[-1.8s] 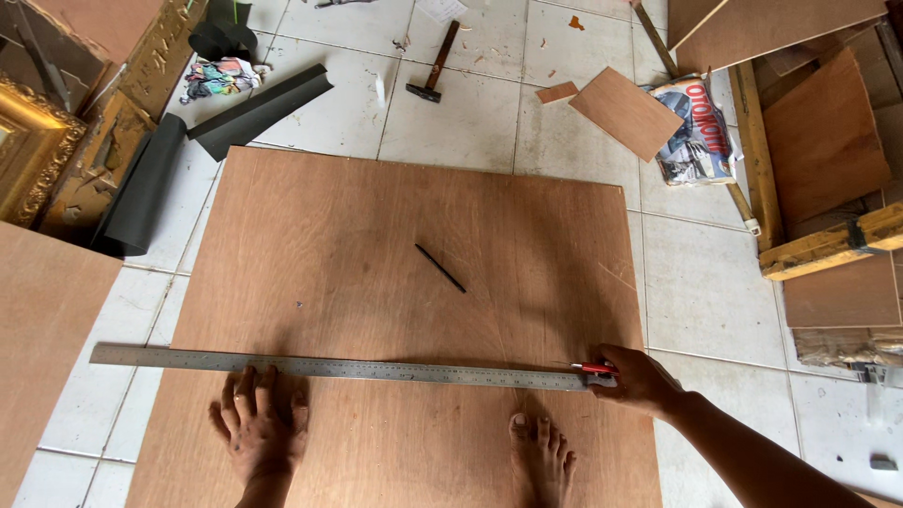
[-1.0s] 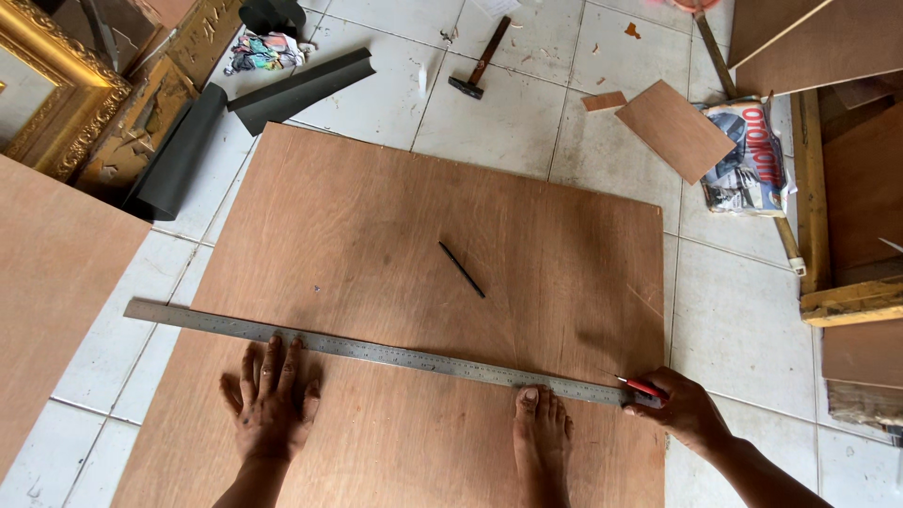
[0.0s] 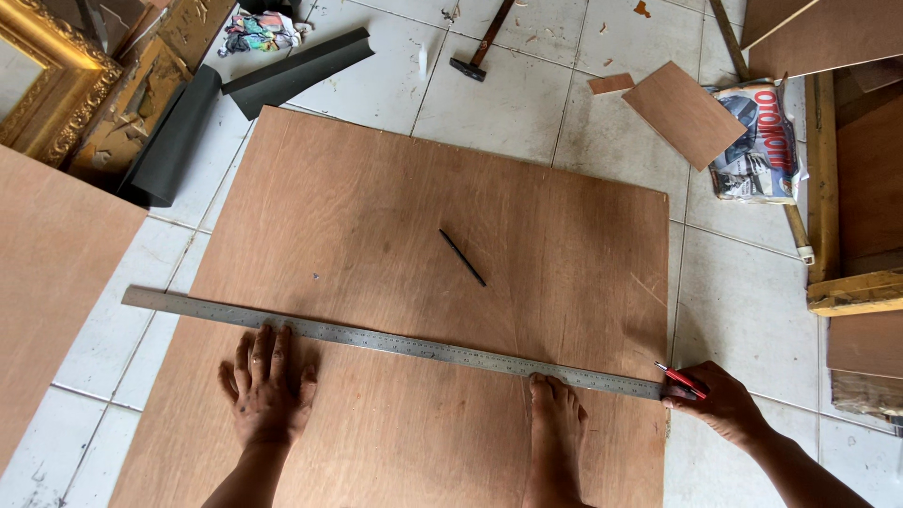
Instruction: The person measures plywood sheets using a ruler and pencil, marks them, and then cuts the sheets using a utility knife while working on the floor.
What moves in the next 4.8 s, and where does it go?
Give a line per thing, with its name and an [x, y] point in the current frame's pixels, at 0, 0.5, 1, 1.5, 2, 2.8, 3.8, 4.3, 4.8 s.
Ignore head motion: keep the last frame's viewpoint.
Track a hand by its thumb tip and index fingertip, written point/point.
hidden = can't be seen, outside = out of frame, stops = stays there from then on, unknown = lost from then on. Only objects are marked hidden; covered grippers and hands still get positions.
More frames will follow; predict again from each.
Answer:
long steel ruler: [395, 343] [402, 345] [403, 345] [415, 348] [416, 345] [416, 346] [397, 341] [396, 341] [406, 347]
red utility knife: [681, 381] [684, 382] [681, 377] [683, 377] [681, 379] [686, 380] [682, 382] [683, 380] [520, 196]
right hand: [666, 402]/[672, 381] [668, 404]/[674, 383] [668, 401]/[673, 382] [666, 401]/[668, 397] [541, 390]/[544, 374] [619, 398]/[631, 396] [667, 402]/[668, 385] [668, 400]/[672, 382] [518, 215]/[521, 224]

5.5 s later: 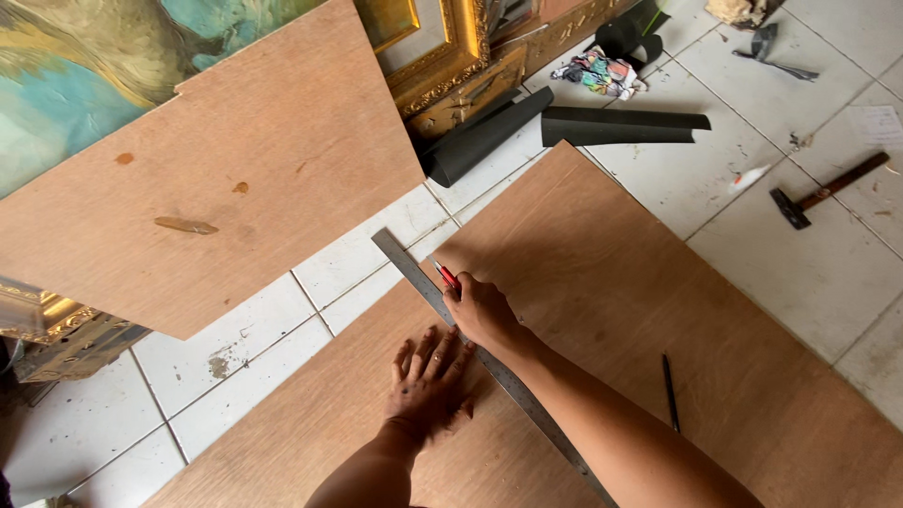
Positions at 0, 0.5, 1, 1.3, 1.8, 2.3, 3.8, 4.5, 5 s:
long steel ruler: [505, 378] [505, 379] [510, 389] [502, 377] [541, 413] [559, 429] [556, 421] [534, 406] [517, 389]
red utility knife: [450, 279] [436, 280] [450, 298] [478, 328] [554, 412] [642, 503] outside [501, 278] [443, 284]
left hand: [474, 406]/[471, 343] [472, 403]/[471, 345] [468, 399]/[471, 346] [466, 402]/[473, 346] [463, 395]/[475, 343] [462, 388]/[474, 341] [464, 386]/[473, 335] [469, 408]/[481, 347] [469, 403]/[475, 347]
right hand: [448, 289]/[460, 296] [440, 295]/[452, 294] [455, 316]/[469, 314] [482, 346]/[494, 344] [563, 433]/[572, 436] outside outside [502, 293]/[512, 297] [446, 296]/[460, 299]

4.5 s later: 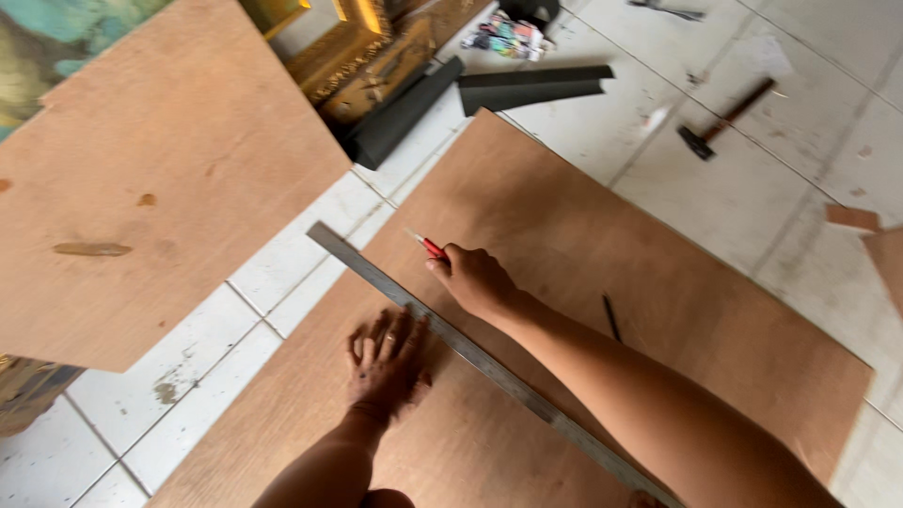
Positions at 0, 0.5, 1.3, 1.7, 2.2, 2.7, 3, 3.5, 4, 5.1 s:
long steel ruler: [487, 364] [467, 352] [508, 378] [517, 386] [515, 382] [507, 379] [477, 411] [431, 406] [409, 383] [416, 389]
red utility knife: [433, 248] [382, 266] [623, 454] outside [759, 448] [596, 382] [561, 474] [480, 410] [387, 267] [386, 269]
black pencil: [612, 320] [612, 320] [612, 320] [612, 320] [612, 320] [558, 376] [469, 429] stops
left hand: [427, 379]/[428, 319] [426, 374]/[421, 320] [417, 363]/[424, 320] [416, 361]/[421, 318] [420, 365]/[420, 316] [419, 366]/[421, 319] [409, 363]/[393, 336] [389, 399]/[370, 351] stops
right hand: [435, 263]/[447, 265] [386, 277]/[401, 278] [628, 471]/[643, 480] outside [747, 459]/[753, 476] [588, 397]/[599, 398] [558, 492]/[570, 485] [486, 421]/[493, 424] [381, 284]/[401, 280] [389, 288]/[405, 285]

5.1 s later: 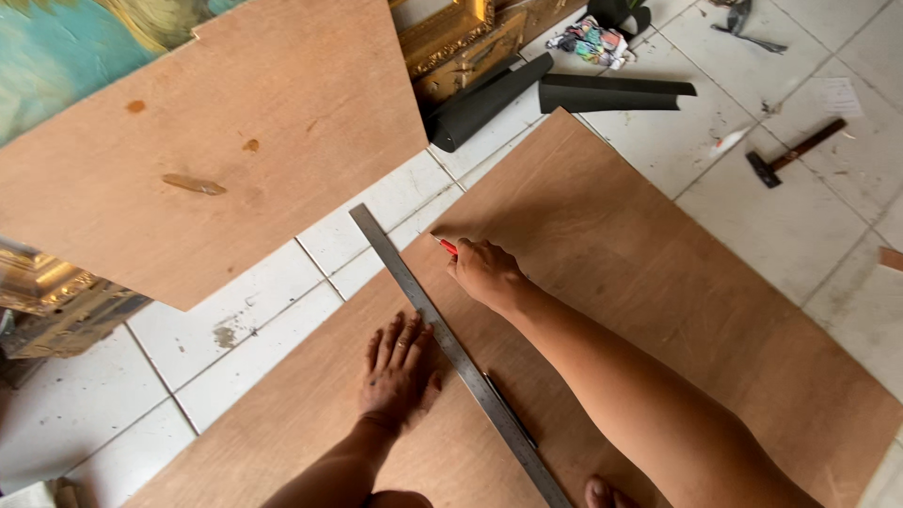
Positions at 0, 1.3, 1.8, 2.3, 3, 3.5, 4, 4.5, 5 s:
long steel ruler: [466, 367] [545, 437] [521, 410] [474, 371] [469, 369] [500, 400] [557, 442] [560, 448] [550, 452]
red utility knife: [449, 247] outside [724, 383] [455, 246] [446, 250] [609, 405] outside [696, 428] outside
right hand: [451, 265]/[464, 265] outside [707, 394]/[715, 391] [458, 262]/[469, 261] [453, 269]/[463, 266] [617, 430]/[623, 425] outside [677, 450]/[695, 428] outside

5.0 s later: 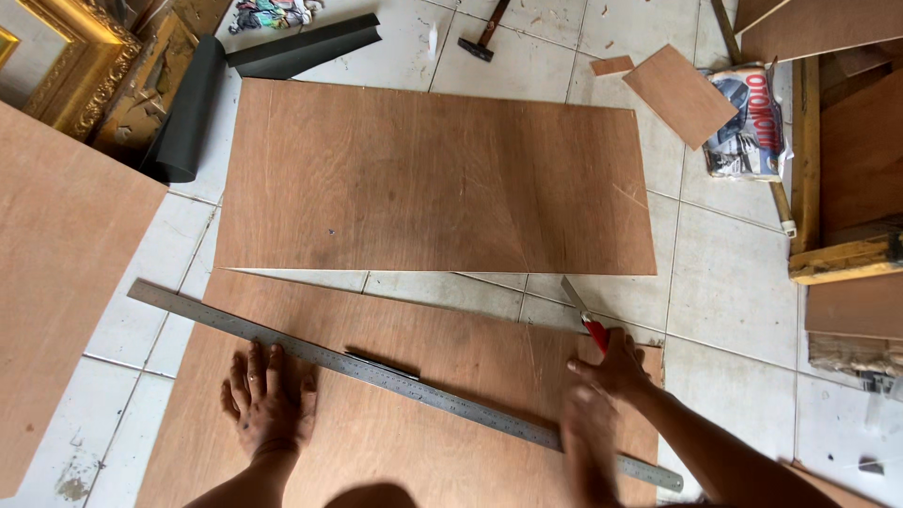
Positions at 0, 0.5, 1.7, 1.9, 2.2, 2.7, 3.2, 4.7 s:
long steel ruler: [388, 380] [442, 413] [442, 413] [442, 413] [442, 413] [440, 397] outside outside
red utility knife: [593, 327] [597, 335] [615, 458] [557, 505] [588, 500] stops
black pencil: [382, 364] [382, 364] [382, 364] [382, 364] [397, 312] [474, 343] [495, 461] outside
large plywood sheet: [402, 437] [408, 432] [488, 505] outside stops
left hand: [308, 382]/[271, 346] [298, 372]/[271, 343] outside outside outside/[346, 505] outside outside outside
right hand: [568, 363]/[601, 344] [564, 360]/[598, 337] [589, 430]/[608, 412] [543, 452]/[564, 400] [436, 313]/[408, 282] [483, 324]/[486, 323] [496, 427]/[493, 398] [639, 486]/[632, 498]

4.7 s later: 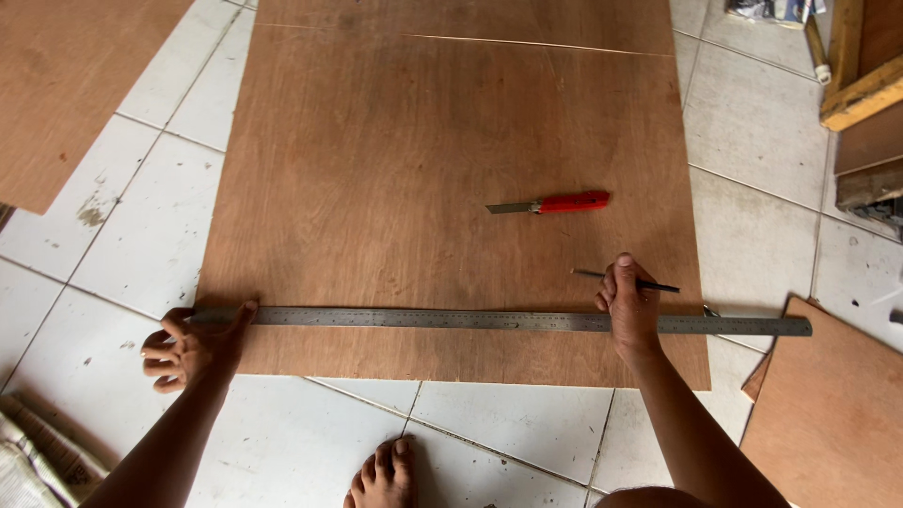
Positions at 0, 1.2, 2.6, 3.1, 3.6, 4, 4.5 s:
long steel ruler: [494, 320] [503, 317] [488, 373] [501, 210] [498, 145] [490, 137] [478, 141]
black pencil: [628, 281] [622, 301] [592, 391] [610, 213] [568, 145] [566, 136] [599, 107]
left hand: [255, 304]/[187, 324] [254, 303]/[188, 319] [271, 386]/[217, 350] [265, 242]/[204, 239] [256, 142]/[211, 154] [257, 120]/[217, 140] [256, 121]/[211, 140]
right hand: [616, 258]/[610, 280] [586, 287]/[586, 308] [553, 392]/[557, 365] [574, 216]/[576, 193] [546, 145]/[547, 126] [554, 140]/[557, 113] [589, 96]/[575, 94]

